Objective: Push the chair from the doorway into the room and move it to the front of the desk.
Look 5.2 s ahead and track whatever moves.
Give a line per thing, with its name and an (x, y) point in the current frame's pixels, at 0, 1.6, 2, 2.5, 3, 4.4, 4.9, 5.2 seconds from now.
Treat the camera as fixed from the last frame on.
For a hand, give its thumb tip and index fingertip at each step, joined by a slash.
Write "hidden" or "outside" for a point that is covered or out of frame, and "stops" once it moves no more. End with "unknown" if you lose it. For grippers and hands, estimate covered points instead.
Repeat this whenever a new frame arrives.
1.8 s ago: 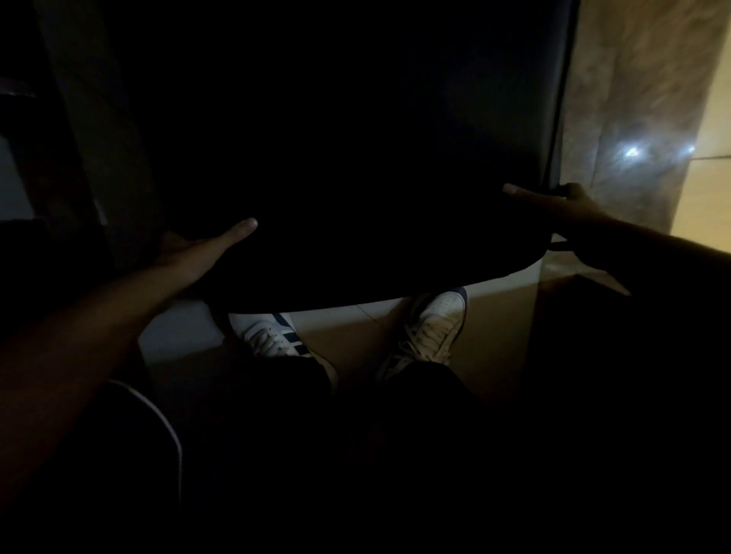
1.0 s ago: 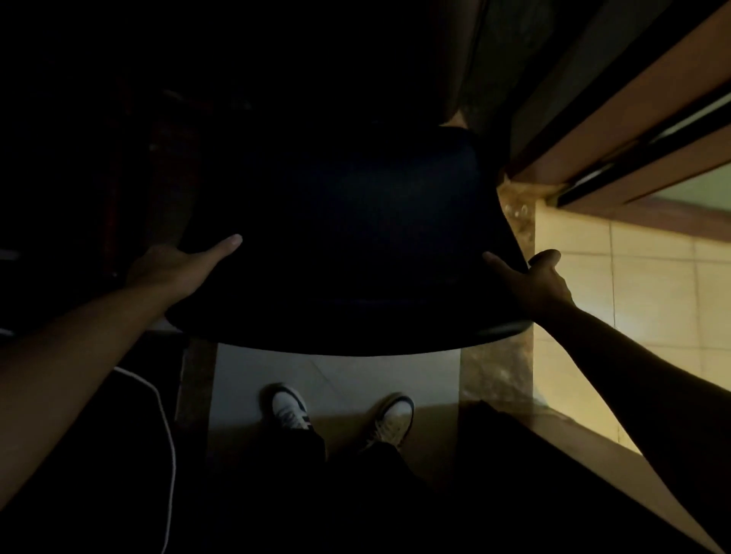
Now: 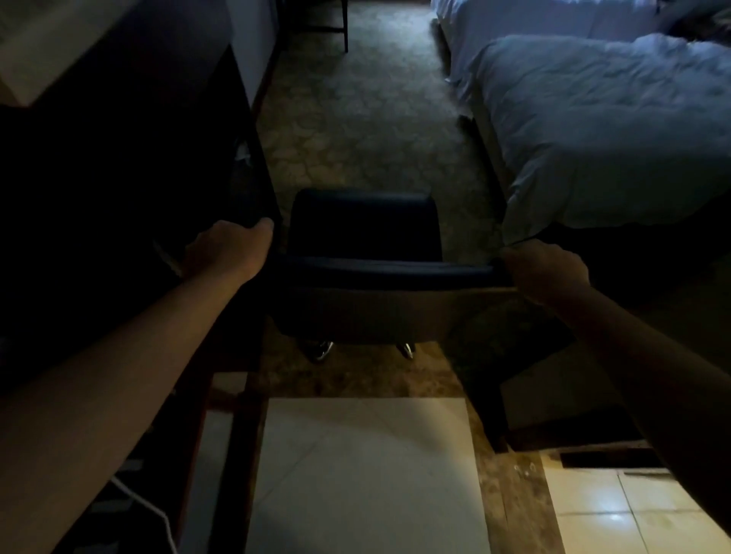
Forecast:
black wheeled office chair: (368, 274) (382, 36) (401, 10) outside outside outside outside outside
left hand: (268, 215)/(239, 243) outside/(349, 14) outside outside outside outside outside outside
right hand: (502, 262)/(501, 263) (435, 9)/(437, 28) outside outside outside outside outside outside

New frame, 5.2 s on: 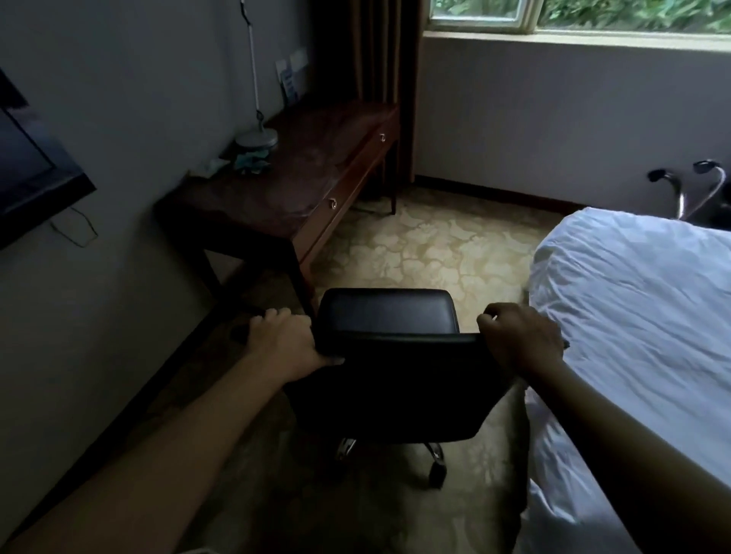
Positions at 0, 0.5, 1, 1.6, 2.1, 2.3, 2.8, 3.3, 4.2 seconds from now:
black wheeled office chair: (388, 371) (414, 274) (466, 226) (486, 190) (486, 151) (479, 150) (461, 138) (447, 131) (404, 129)
left hand: (348, 359)/(307, 332) (410, 276)/(370, 270) (456, 237)/(425, 236) (475, 202)/(445, 202) (480, 172)/(457, 179) (477, 169)/(454, 176) (462, 153)/(442, 163) (441, 145)/(423, 153) (387, 143)/(372, 146)
right hand: (487, 317)/(485, 332) (470, 224)/(474, 240) (476, 194)/(478, 208) (481, 166)/(487, 174) (478, 141)/(485, 146) (484, 139)/(480, 149) (470, 132)/(456, 137) (447, 122)/(435, 129) (392, 117)/(384, 123)

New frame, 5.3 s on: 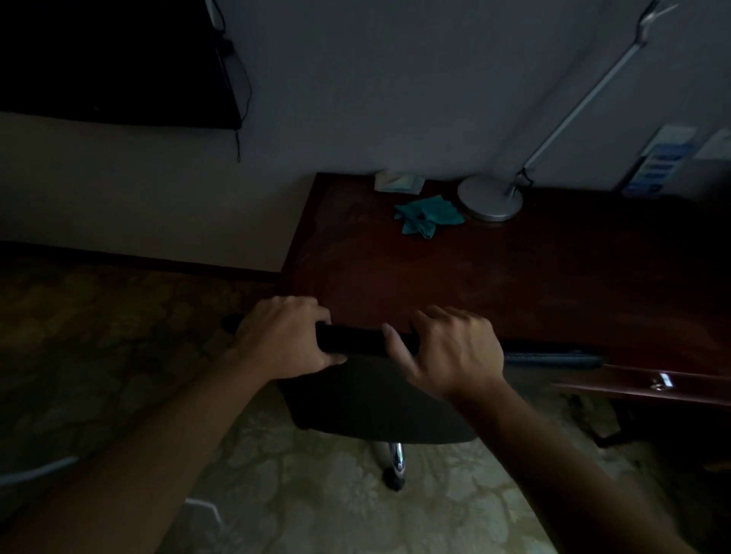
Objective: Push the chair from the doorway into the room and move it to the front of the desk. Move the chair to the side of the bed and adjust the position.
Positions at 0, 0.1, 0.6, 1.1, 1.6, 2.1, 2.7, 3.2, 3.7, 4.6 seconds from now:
black wheeled office chair: (377, 391) (370, 393) (362, 438) (398, 491) hidden hidden hidden hidden hidden hidden
left hand: (348, 360)/(330, 333) (347, 366)/(329, 336) (358, 389)/(357, 337) outside unknown
right hand: (386, 321)/(422, 347) (391, 324)/(420, 350) (420, 370)/(418, 368) outside unknown

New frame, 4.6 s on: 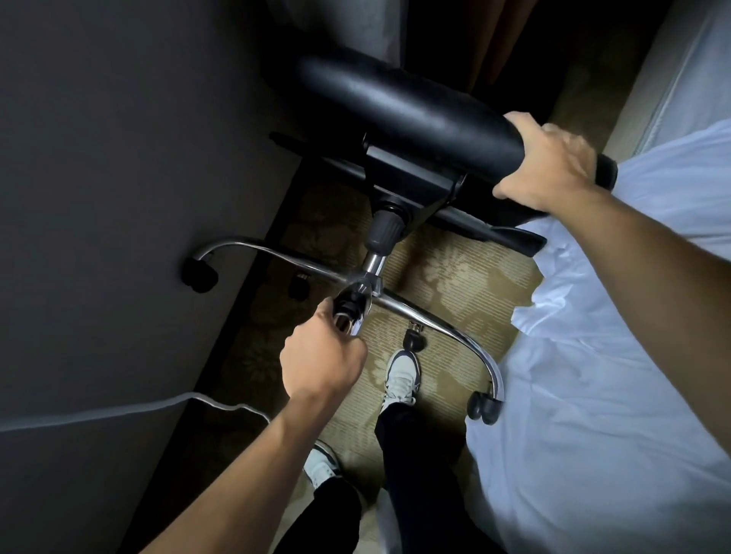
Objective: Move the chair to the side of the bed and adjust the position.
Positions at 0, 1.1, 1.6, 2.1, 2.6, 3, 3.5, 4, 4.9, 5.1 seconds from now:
black office chair with worn leather seat: (402, 183) (371, 238) (353, 303) (340, 330) (324, 378) (315, 382) (308, 400) (304, 429) (303, 480) (300, 507)
left hand: (350, 343)/(325, 291) (285, 492)/(267, 448) (263, 535)/(244, 502) outside/(236, 518) outside outside/(69, 537) outside/(92, 506) outside outside outside
right hand: (496, 193)/(509, 123) (409, 363)/(418, 288) (366, 511)/(369, 452) outside/(330, 552) outside outside outside outside outside outside

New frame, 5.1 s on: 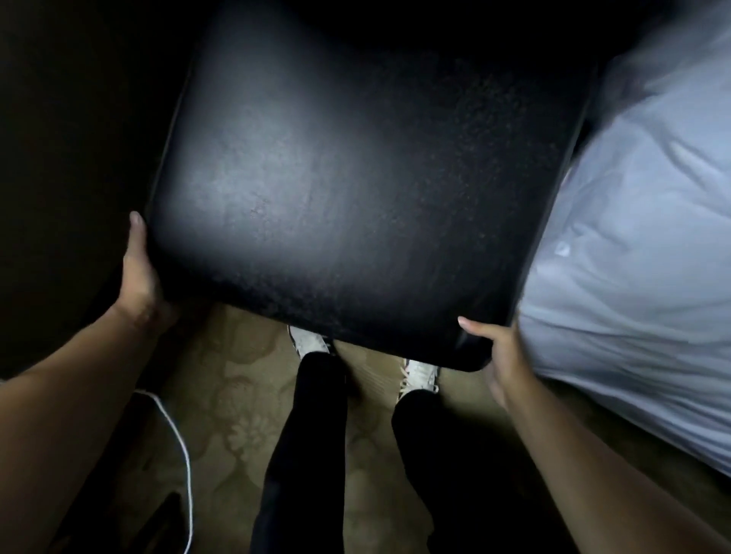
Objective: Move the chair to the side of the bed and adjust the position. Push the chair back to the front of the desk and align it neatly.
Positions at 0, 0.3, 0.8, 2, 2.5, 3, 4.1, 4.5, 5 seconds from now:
black office chair with worn leather seat: (365, 183) (365, 215) (323, 303) hidden hidden hidden hidden hidden hidden
left hand: (137, 207)/(181, 203) (152, 260)/(194, 251) (146, 361)/(136, 359) unknown
right hand: (455, 321)/(473, 289) (458, 344)/(476, 308) (388, 440)/(421, 406) unknown

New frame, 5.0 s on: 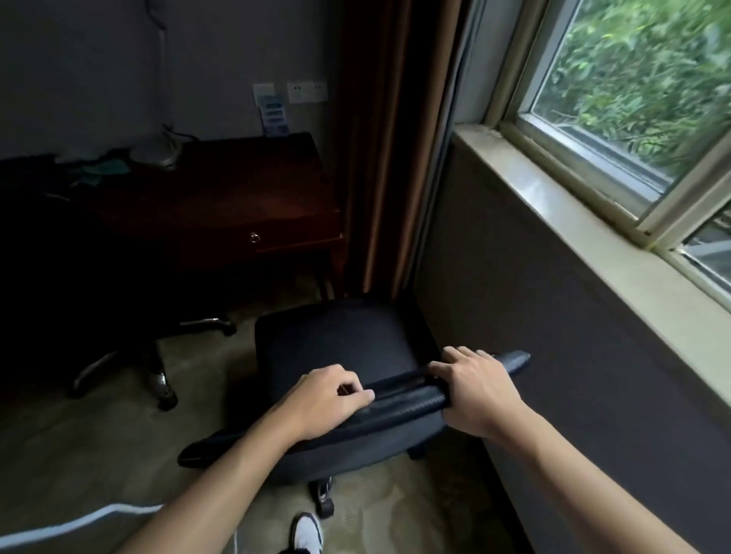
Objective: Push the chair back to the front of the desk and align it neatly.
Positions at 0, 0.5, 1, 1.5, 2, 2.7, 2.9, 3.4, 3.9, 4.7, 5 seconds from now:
black office chair with worn leather seat: (348, 388) (378, 386) (449, 393) (425, 358) (349, 306) (247, 295) (242, 299) (230, 274) (232, 244) (227, 273) (218, 255)
left hand: (375, 392)/(363, 404) (426, 397)/(413, 416) (499, 384)/(467, 389) (411, 396)/(381, 388) (323, 331)/(300, 326) (198, 302)/(179, 290) (194, 302)/(176, 290) (179, 272)/(167, 260) (192, 230)/(177, 220) (182, 273)/(167, 266) (177, 238)/(165, 229)
right hand: (445, 407)/(426, 377) (501, 402)/(473, 382) (523, 351)/(494, 342) (482, 306)/(460, 303) (406, 269)/(396, 267) (301, 267)/(284, 256) (299, 274)/(293, 254) (278, 248)/(286, 238) (278, 209)/(282, 192) (285, 249)/(286, 237) (275, 226)/(279, 215)

